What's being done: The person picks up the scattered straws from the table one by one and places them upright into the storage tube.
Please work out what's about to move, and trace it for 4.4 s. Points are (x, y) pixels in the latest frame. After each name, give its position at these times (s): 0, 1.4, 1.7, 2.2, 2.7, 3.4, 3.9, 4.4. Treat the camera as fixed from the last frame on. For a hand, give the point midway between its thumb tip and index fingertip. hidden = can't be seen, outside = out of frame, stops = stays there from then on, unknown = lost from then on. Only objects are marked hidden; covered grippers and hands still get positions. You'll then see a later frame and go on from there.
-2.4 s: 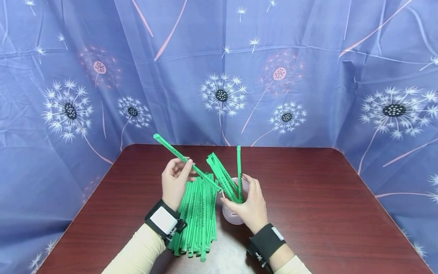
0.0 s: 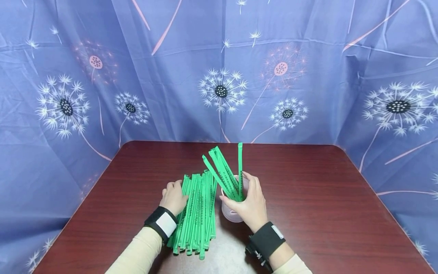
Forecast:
green wrapped straw: (179, 210) (197, 172) (192, 162) (213, 174) (221, 180) stops
green wrapped straw: hidden hidden hidden hidden hidden (182, 214) (184, 213) (188, 195)
left hand: (186, 187) (189, 158) (185, 151) (211, 168) (223, 179) (192, 190) (190, 195) (196, 179)

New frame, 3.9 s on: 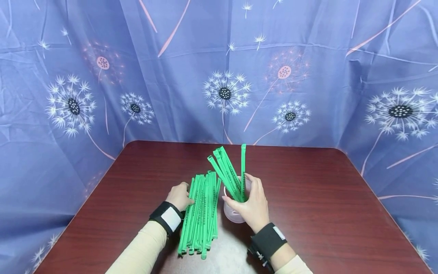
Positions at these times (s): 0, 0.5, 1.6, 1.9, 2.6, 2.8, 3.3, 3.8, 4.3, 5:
green wrapped straw: (187, 213) (192, 195) (212, 174) (218, 179) (221, 182) stops
green wrapped straw: hidden hidden hidden hidden hidden hidden (190, 211) (191, 206) (193, 190) (193, 162)
left hand: (193, 195) (200, 179) (213, 171) (222, 181) (215, 186) (201, 189) (194, 197) (196, 193) (196, 182) (196, 162)

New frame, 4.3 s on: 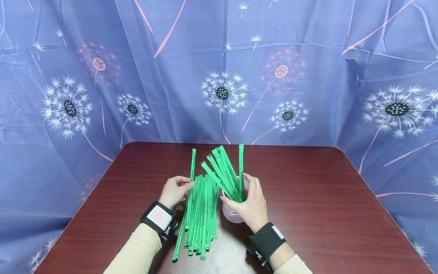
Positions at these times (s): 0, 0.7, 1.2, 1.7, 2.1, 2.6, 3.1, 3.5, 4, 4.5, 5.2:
green wrapped straw: (191, 190) (191, 163) (195, 164) (209, 173) (215, 179) (220, 179) (219, 180) (219, 180) (219, 180) hidden hidden
green wrapped straw: (183, 224) (183, 224) (183, 224) (183, 224) (183, 224) (183, 224) (183, 224) (183, 222) (183, 222) (181, 215) (204, 177)
left hand: (194, 182) (193, 163) (199, 163) (213, 176) (223, 184) (227, 188) (206, 189) (192, 199) (190, 199) (191, 201) (202, 159)

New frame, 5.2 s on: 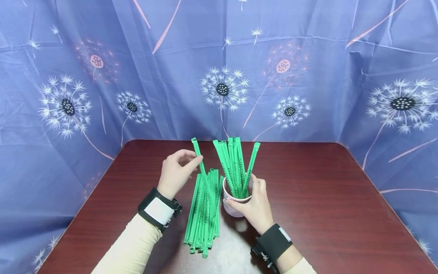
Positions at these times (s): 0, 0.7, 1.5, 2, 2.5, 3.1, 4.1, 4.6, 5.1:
green wrapped straw: (205, 176) (207, 163) (213, 168) (221, 174) (221, 174) (221, 174) (221, 174) (221, 174) hidden
green wrapped straw: hidden hidden hidden hidden hidden (193, 209) (192, 189) (202, 167) (212, 168)
left hand: (202, 157) (197, 145) (205, 153) (217, 165) (216, 181) (198, 190) (197, 172) (196, 153) (209, 161)

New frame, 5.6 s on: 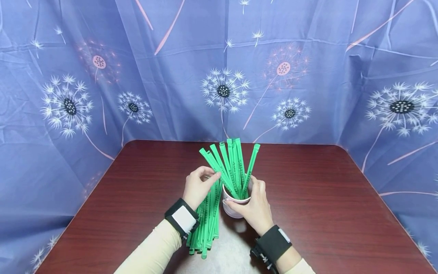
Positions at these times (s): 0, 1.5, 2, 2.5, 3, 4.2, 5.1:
green wrapped straw: hidden (184, 206) (189, 190) (198, 161) (212, 169) (223, 177) (223, 177)
left hand: (221, 174) (191, 195) (197, 175) (194, 151) (209, 162) (218, 186) (202, 192)

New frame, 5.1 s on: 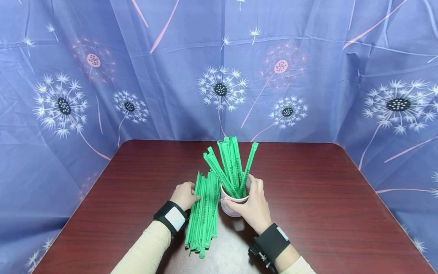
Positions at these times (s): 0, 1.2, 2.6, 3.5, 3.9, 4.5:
green wrapped straw: (193, 209) (202, 166) (220, 178) hidden hidden hidden
green wrapped straw: hidden (193, 207) (193, 206) (190, 212) (190, 206) (200, 164)
left hand: (200, 192) (199, 158) (203, 188) (197, 194) (198, 191) (199, 154)

